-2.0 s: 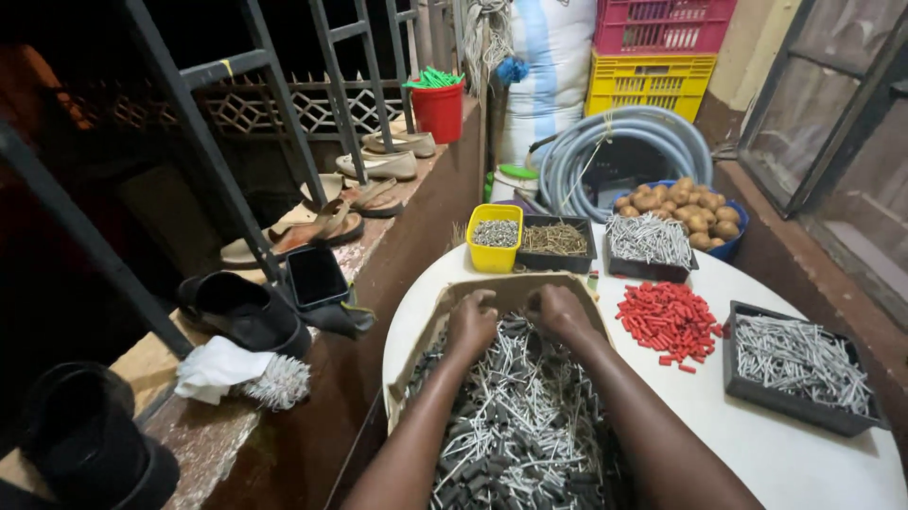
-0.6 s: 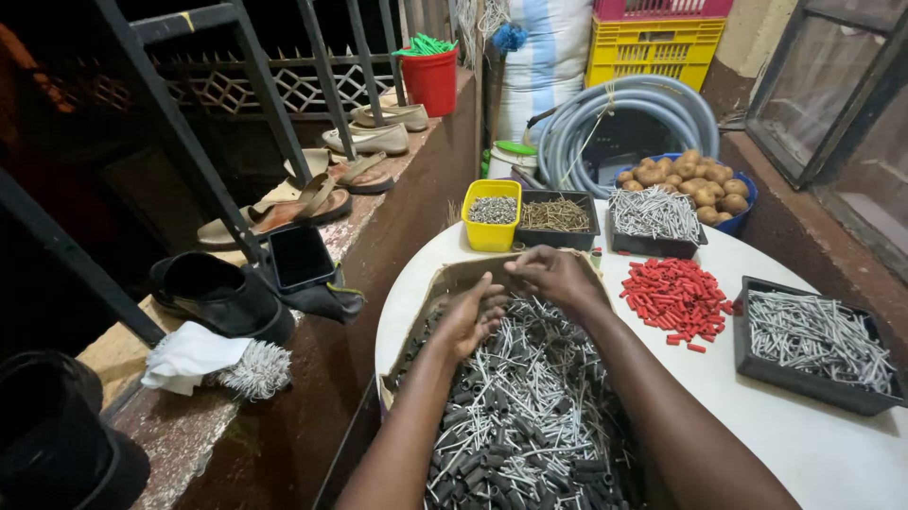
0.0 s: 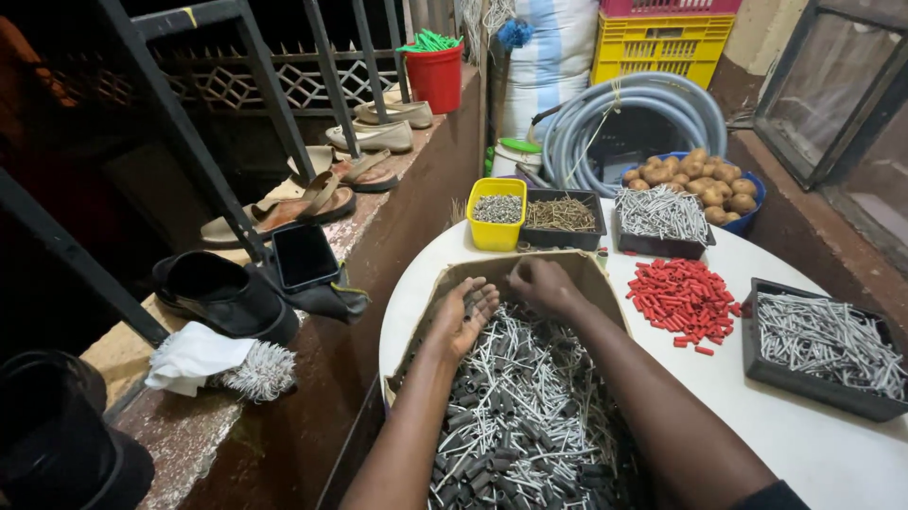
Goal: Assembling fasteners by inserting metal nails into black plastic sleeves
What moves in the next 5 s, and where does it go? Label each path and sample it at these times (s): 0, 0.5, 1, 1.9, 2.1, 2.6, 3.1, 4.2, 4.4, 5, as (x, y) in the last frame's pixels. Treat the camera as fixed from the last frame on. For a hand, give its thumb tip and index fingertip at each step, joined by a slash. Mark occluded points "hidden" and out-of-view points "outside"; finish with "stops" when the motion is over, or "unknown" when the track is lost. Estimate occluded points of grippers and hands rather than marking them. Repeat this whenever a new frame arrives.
handful of black plastic sleeves: (471, 303) (465, 302) (473, 303) (476, 308) (482, 307) (476, 307) (483, 312) (480, 295) (472, 292) (485, 284)
left hand: (471, 279)/(484, 282) (465, 273)/(480, 280) (473, 276)/(484, 282) (486, 281)/(489, 282) (493, 276)/(501, 283) (475, 270)/(491, 283) (487, 273)/(500, 291) (480, 266)/(487, 281) (473, 269)/(487, 272) (465, 267)/(485, 260)
right hand: (507, 283)/(510, 281) (502, 308)/(502, 298) (511, 300)/(511, 290) (515, 290)/(520, 289) (506, 266)/(508, 273) (534, 294)/(533, 291) (512, 275)/(513, 272) (522, 293)/(522, 289) (525, 309)/(529, 299) (517, 241)/(510, 249)

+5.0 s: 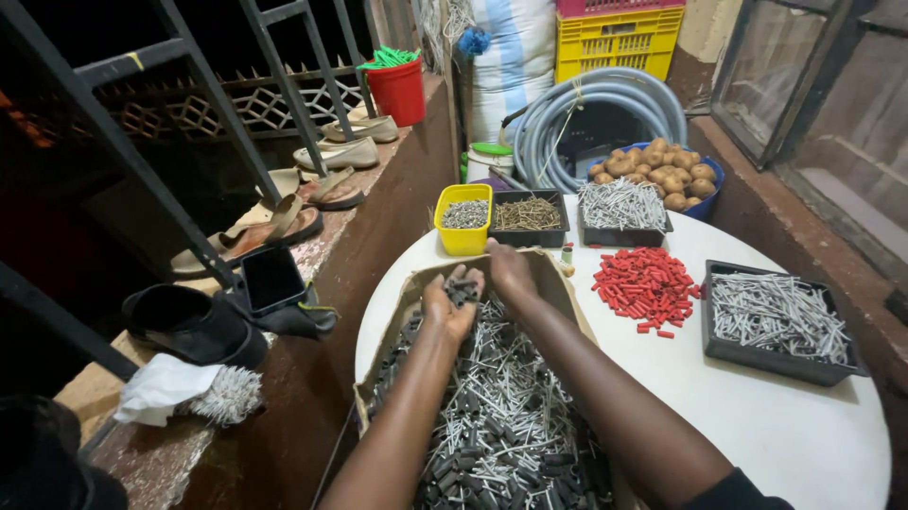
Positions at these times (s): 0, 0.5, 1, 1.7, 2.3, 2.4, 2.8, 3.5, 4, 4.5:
handful of black plastic sleeves: (460, 290) (592, 274) hidden hidden (704, 390) stops
left hand: (441, 275)/(461, 267) (570, 218)/(592, 212) (501, 343)/(482, 322) (504, 344)/(483, 328) (488, 344)/(489, 332) (487, 343)/(488, 333) (498, 361)/(493, 339) (491, 357)/(486, 321) (451, 322)/(453, 301) (476, 349)/(474, 346)
right hand: (483, 246)/(480, 255) (579, 253)/(567, 254) (678, 349)/(676, 356) (666, 349)/(684, 339) (512, 348)/(507, 330) (512, 350)/(508, 332) (508, 320)/(514, 305) (506, 337)/(498, 322) (511, 295)/(519, 309) (486, 358)/(486, 342)

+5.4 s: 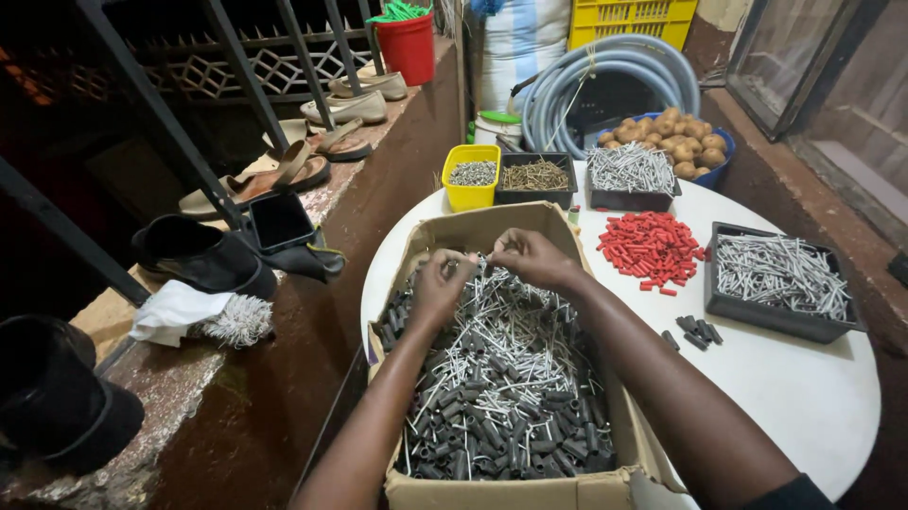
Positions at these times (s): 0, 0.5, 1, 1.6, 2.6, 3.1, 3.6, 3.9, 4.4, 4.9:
cardboard box of nails and sleeves: (499, 363) (499, 363) (499, 363) (499, 363) (493, 352) (475, 340) (459, 321) stops
handful of black plastic sleeves: (448, 269) (445, 271) (476, 242) (646, 269) (682, 330) (684, 336) (686, 337) (707, 346) stops
left hand: (473, 264)/(468, 269) (441, 243)/(455, 248) (464, 222)/(476, 221) (666, 229)/(661, 224) (672, 458)/(663, 461) (636, 450)/(624, 452) (575, 418)/(574, 414) (497, 255)/(493, 244) (429, 239)/(419, 237) (424, 238)/(429, 234)
right hand: (488, 263)/(494, 256) (503, 238)/(497, 246) (537, 209)/(533, 221) (657, 254)/(650, 249) (668, 329)/(684, 318) (671, 334)/(687, 321) (664, 336)/(688, 317) (592, 247)/(616, 227) (470, 236)/(466, 224) (440, 241)/(435, 237)

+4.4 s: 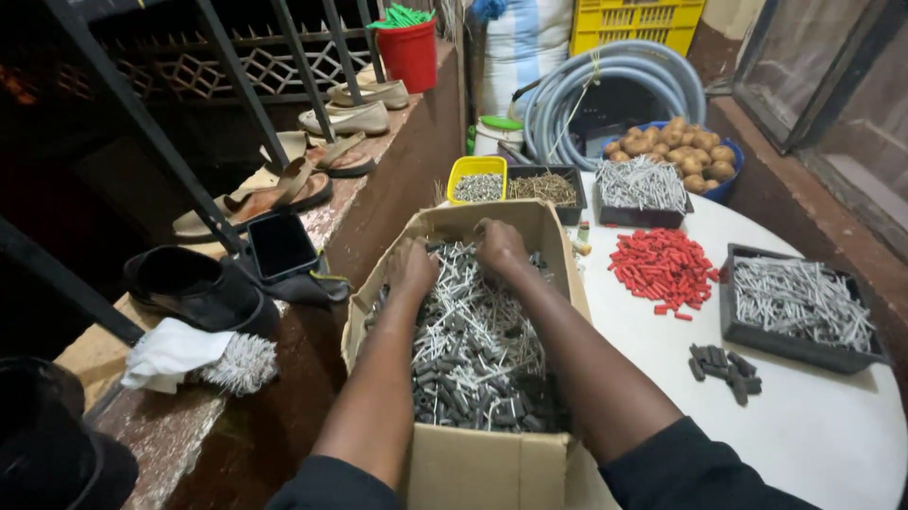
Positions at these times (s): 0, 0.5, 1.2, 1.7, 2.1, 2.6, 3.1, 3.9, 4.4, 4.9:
handful of black plastic sleeves: hidden hidden hidden (431, 246) (418, 241) (430, 239) (417, 232) hidden hidden hidden
small bunch of silver nails: hidden hidden hidden hidden hidden hidden hidden (437, 212) (444, 227) (460, 226)
left hand: (434, 254)/(424, 251) (429, 253)/(433, 249) (460, 278)/(458, 277) (446, 259)/(442, 253) (439, 250)/(438, 246) (441, 246)/(441, 237) (443, 224)/(441, 227) (424, 234)/(426, 230) (448, 229)/(446, 235) (464, 224)/(464, 235)
right hand: (477, 251)/(472, 238) (445, 255)/(439, 250) (477, 193)/(475, 204) (457, 253)/(459, 244) (458, 247)/(462, 245) (448, 230)/(457, 233) (434, 220)/(443, 226) (440, 239)/(442, 240) (460, 237)/(445, 217) (458, 203)/(460, 211)

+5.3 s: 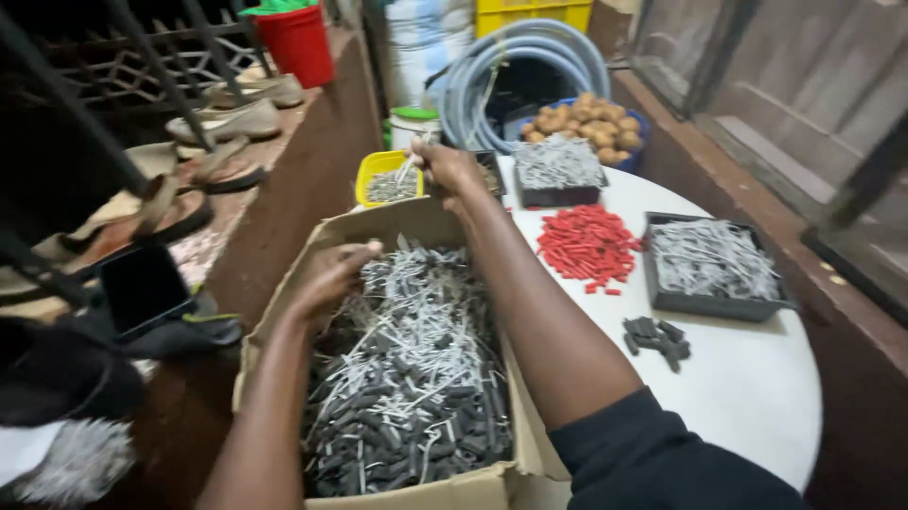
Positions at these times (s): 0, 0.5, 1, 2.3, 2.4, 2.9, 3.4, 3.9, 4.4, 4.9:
handful of black plastic sleeves: hidden (344, 264) (348, 268) (358, 266) (360, 269) (352, 253) (363, 269) (335, 252) (347, 253) (339, 241)
small bunch of silver nails: (409, 164) (668, 186) hidden hidden hidden hidden hidden hidden hidden hidden
left hand: (380, 242)/(379, 249) (357, 242)/(366, 258) (359, 246)/(374, 248) (367, 283)/(371, 272) (369, 289)/(370, 276) (362, 245)/(357, 235) (377, 282)/(378, 275) (351, 243)/(352, 236) (341, 231)/(347, 228) (322, 221)/(325, 222)
right hand: (413, 141)/(414, 157) (656, 212)/(664, 201) (664, 207)/(689, 191) (388, 231)/(398, 232) (389, 250)/(395, 246) (364, 237)/(367, 246) (395, 219)/(400, 228) (394, 269)/(391, 263) (393, 258)/(392, 252) (339, 262)/(352, 271)

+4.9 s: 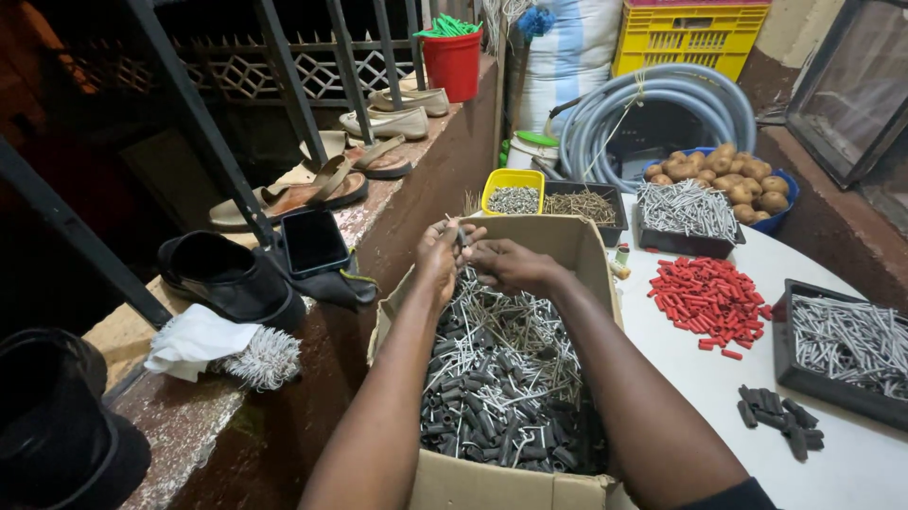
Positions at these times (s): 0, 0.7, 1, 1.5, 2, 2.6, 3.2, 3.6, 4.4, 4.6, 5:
handful of black plastic sleeves: (461, 241) (452, 249) (476, 269) (457, 264) (457, 265) hidden hidden (454, 258) (469, 262) (462, 255) (445, 238)
left hand: (452, 220)/(453, 222) (459, 227)/(458, 233) (480, 246)/(488, 255) (465, 233)/(472, 245) (462, 235)/(466, 250) (490, 254)/(486, 254) (524, 277)/(512, 287) (456, 227)/(462, 243) (474, 233)/(483, 251) (464, 234)/(468, 247) (445, 220)/(453, 234)
right hand: (463, 258)/(472, 268) (500, 257)/(505, 253) (521, 223)/(515, 235) (494, 249)/(490, 250) (493, 277)/(493, 271) (489, 239)/(493, 239) (537, 224)/(529, 224) (502, 267)/(503, 253) (481, 242)/(488, 239) (472, 236)/(473, 237) (475, 328)/(479, 315)

